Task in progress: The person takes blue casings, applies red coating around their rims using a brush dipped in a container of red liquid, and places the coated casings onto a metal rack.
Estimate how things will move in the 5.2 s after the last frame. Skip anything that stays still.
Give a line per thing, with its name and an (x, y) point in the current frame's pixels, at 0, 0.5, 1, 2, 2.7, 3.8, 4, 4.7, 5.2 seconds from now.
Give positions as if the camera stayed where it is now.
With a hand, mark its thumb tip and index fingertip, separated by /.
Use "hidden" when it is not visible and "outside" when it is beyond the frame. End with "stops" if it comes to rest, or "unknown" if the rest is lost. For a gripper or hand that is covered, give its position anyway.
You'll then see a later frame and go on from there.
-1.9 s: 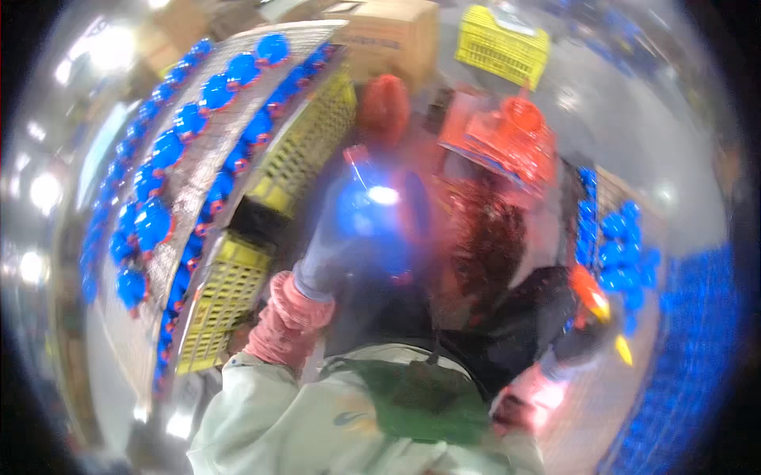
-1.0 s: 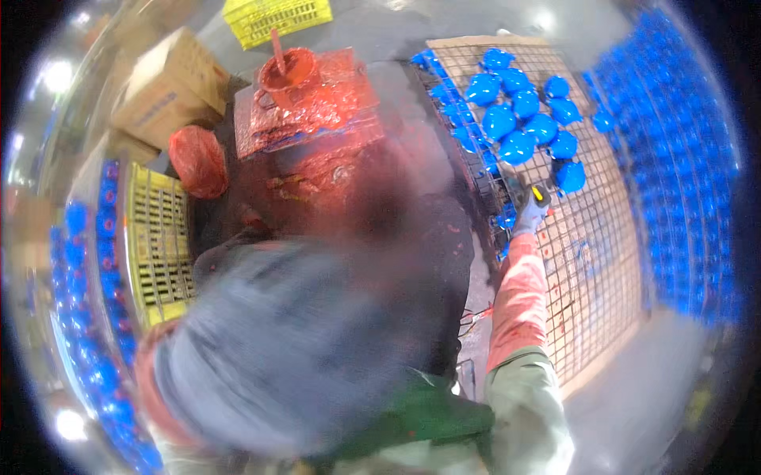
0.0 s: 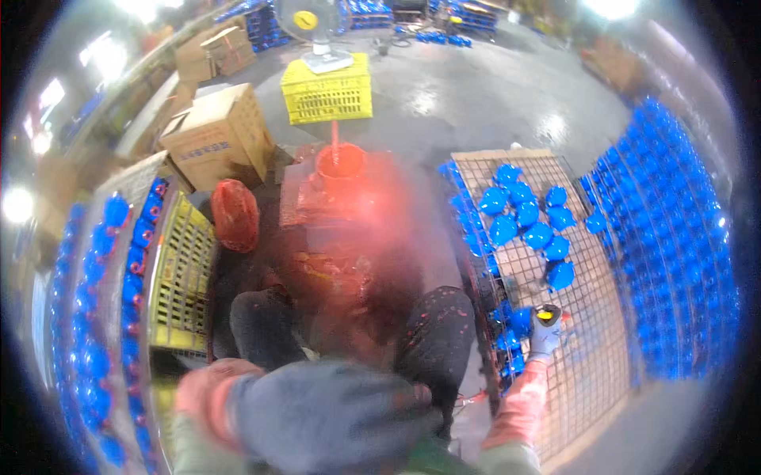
yellow-handled paintbrush: (548, 315) (485, 304) (388, 198) (386, 173) (376, 218) (371, 213) (379, 208) (373, 204) (368, 200)
blue metal casing: (521, 321) (339, 273) (265, 234) (258, 216) (330, 251) (311, 262) (308, 268) (338, 315) (330, 243)
left hand: (401, 456)/(440, 414) (319, 269)/(375, 238) (227, 237)/(247, 207) (222, 233)/(246, 208) (324, 269)/(292, 220) (253, 230)/(311, 223) (262, 238)/(317, 237) (294, 242)/(349, 246) (345, 263)/(312, 215)
right hand: (526, 312)/(540, 303) (433, 345)/(450, 313) (394, 204)/(394, 195) (395, 172)/(395, 171) (382, 216)/(379, 211) (383, 209)/(377, 202) (395, 198)/(376, 197) (392, 195)/(373, 193) (371, 191)/(369, 193)

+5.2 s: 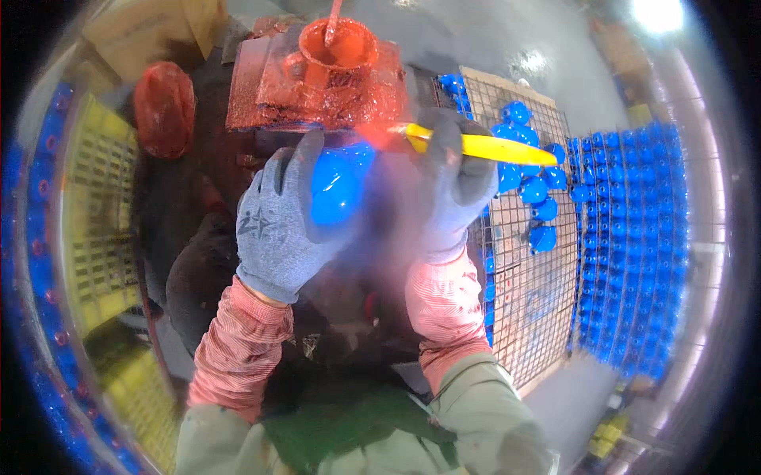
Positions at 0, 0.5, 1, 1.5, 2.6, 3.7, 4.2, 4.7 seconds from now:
yellow-handled paintbrush: (434, 140) (453, 136) (430, 115) (415, 140) (352, 124) (448, 171) (436, 143) (446, 187)
blue metal casing: (339, 188) (334, 202) (357, 181) (347, 193) (352, 245) (338, 209) (319, 191) (310, 144)
left hand: (355, 217)/(314, 136) (308, 184)/(338, 156) (242, 167)/(340, 149) (360, 213)/(331, 158) (327, 179)/(387, 185) (336, 197)/(337, 166) (295, 167)/(357, 165) (213, 137)/(318, 110)
right hand: (451, 129)/(434, 126) (472, 138)/(447, 131) (453, 124)/(416, 113) (422, 128)/(419, 121) (467, 124)/(425, 129) (472, 171)/(463, 161) (432, 142)/(418, 133) (458, 185)/(444, 173)

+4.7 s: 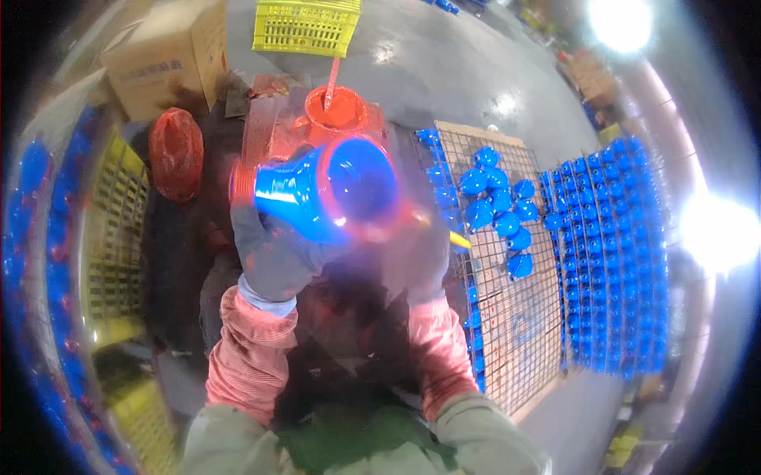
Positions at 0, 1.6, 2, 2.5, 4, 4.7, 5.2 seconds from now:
yellow-handled paintbrush: (426, 224) (436, 358) (529, 312) (502, 328) (507, 340) (377, 130) (387, 122)
blue metal casing: (323, 190) (346, 374) (107, 373) hidden hidden hidden hidden
blue metal casing: (520, 265) (520, 265) (520, 265) (520, 265) (391, 262) (228, 166) (243, 171)
left hand: (252, 180)/(327, 164) (365, 387)/(349, 351) (129, 391)/(75, 334) unknown
right hand: (435, 222)/(423, 213) (462, 365)/(452, 350) (523, 319)/(524, 307) (497, 321)/(507, 316) (465, 360)/(482, 351) (382, 138)/(383, 133) (393, 117)/(388, 125)

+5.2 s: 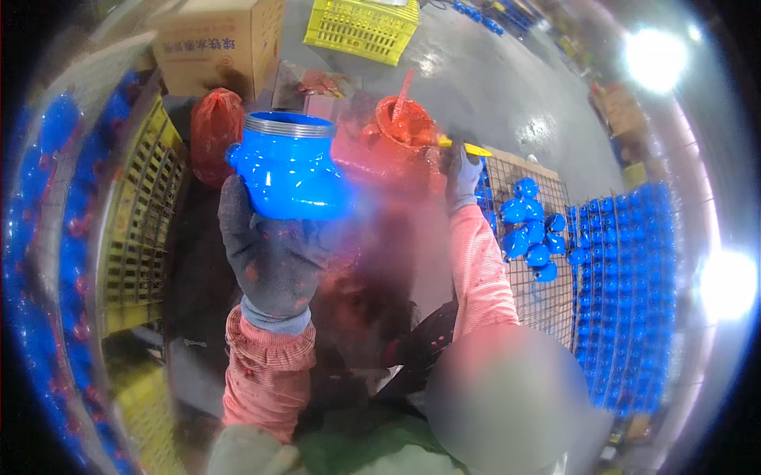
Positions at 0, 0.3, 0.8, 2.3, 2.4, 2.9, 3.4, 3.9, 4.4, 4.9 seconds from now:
yellow-handled paintbrush: (445, 142) (456, 165) (542, 287) (497, 234) (488, 226) (479, 226) (501, 211) (473, 220) (430, 200) (497, 205)
blue metal casing: (289, 169) (315, 190) (366, 262) (326, 269) (322, 275) (341, 338) (357, 232) (373, 243) (347, 250) (378, 250)
left hand: (231, 192)/(277, 160) (302, 221)/(308, 176) (425, 290)/(413, 230) (338, 229)/(422, 247) (345, 236)/(433, 263) (404, 279)/(455, 300) (413, 246)/(396, 209) (410, 269)/(396, 204) (356, 225)/(416, 234) (410, 253)/(399, 217)
right hand: (452, 139)/(444, 145) (480, 169)/(465, 164) (571, 304)/(535, 279) (515, 231)/(495, 221) (505, 222)/(484, 212) (493, 215)/(480, 209) (522, 214)/(495, 196) (480, 213)/(479, 207) (455, 205)/(426, 193) (518, 204)/(491, 191)

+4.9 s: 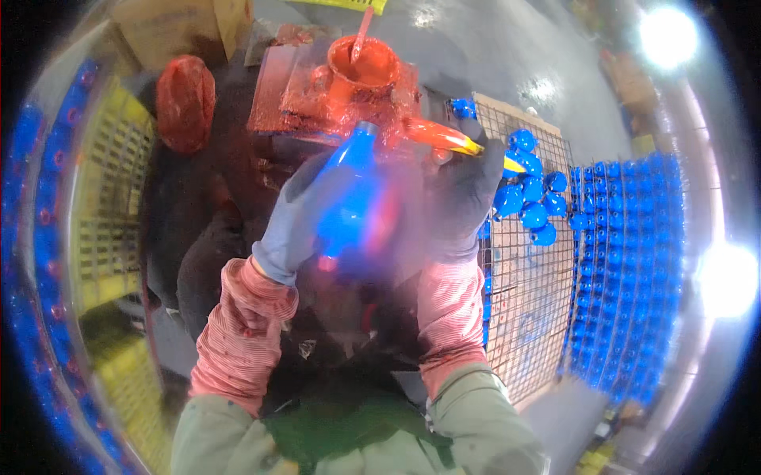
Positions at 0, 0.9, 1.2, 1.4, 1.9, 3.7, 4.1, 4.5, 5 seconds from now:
yellow-handled paintbrush: (470, 147) (453, 155) (380, 138) (342, 131) (452, 226) (558, 311) (535, 333) (493, 231) (505, 285)
blue metal casing: (353, 204) (359, 226) (351, 240) (365, 245) (336, 162) hidden hidden hidden hidden
blue metal casing: (508, 199) (508, 199) (508, 199) (508, 199) (508, 199) (508, 199) (508, 199) (508, 199) (517, 282)
left hand: (348, 206)/(342, 164) (331, 196)/(358, 181) (346, 192)/(415, 215) (368, 203)/(422, 211) (282, 140)/(362, 135) unknown
right hand: (498, 147)/(462, 129) (457, 147)/(448, 152) (413, 145)/(381, 143) (436, 162)/(399, 157) (492, 225)/(448, 205) (553, 318)/(567, 302) (532, 325)/(545, 317) (482, 217)/(493, 222) (495, 279)/(504, 274)

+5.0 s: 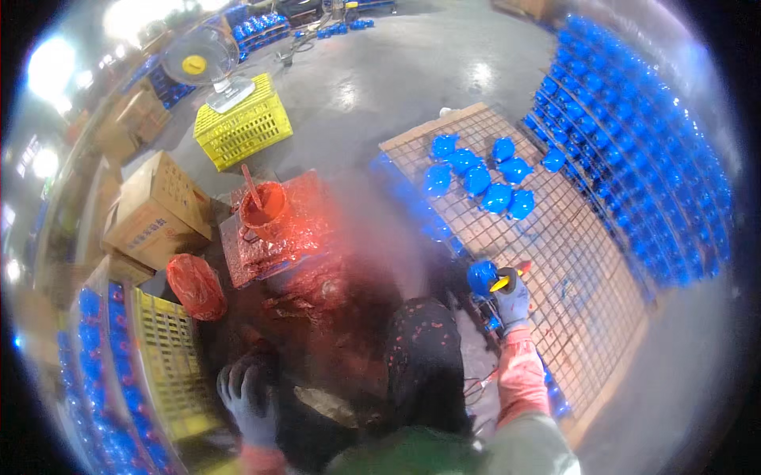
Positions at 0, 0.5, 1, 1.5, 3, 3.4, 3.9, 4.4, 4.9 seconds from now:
yellow-handled paintbrush: (508, 279) (467, 332) (313, 241) (304, 183) (295, 287) (298, 285) (317, 251) (310, 251) (329, 223)
blue metal casing: (483, 278) (349, 368) (187, 319) (167, 303) (217, 296) (228, 299) (235, 312) (276, 337) (241, 303)
left hand: (275, 389)/(258, 366) (304, 333)/(370, 300) (184, 316)/(180, 291) (157, 332)/(156, 302) (286, 331)/(229, 294) (239, 323)/(251, 301) (213, 315)/(264, 299) (250, 309)/(323, 305) (262, 300)/(270, 281)
right hand: (493, 281)/(502, 270) (431, 377)/(423, 361) (315, 246)/(311, 227) (297, 185)/(301, 180) (297, 289)/(300, 282) (301, 285)/(303, 277) (322, 239)/(310, 241) (318, 235)/(304, 237) (338, 214)/(315, 222)

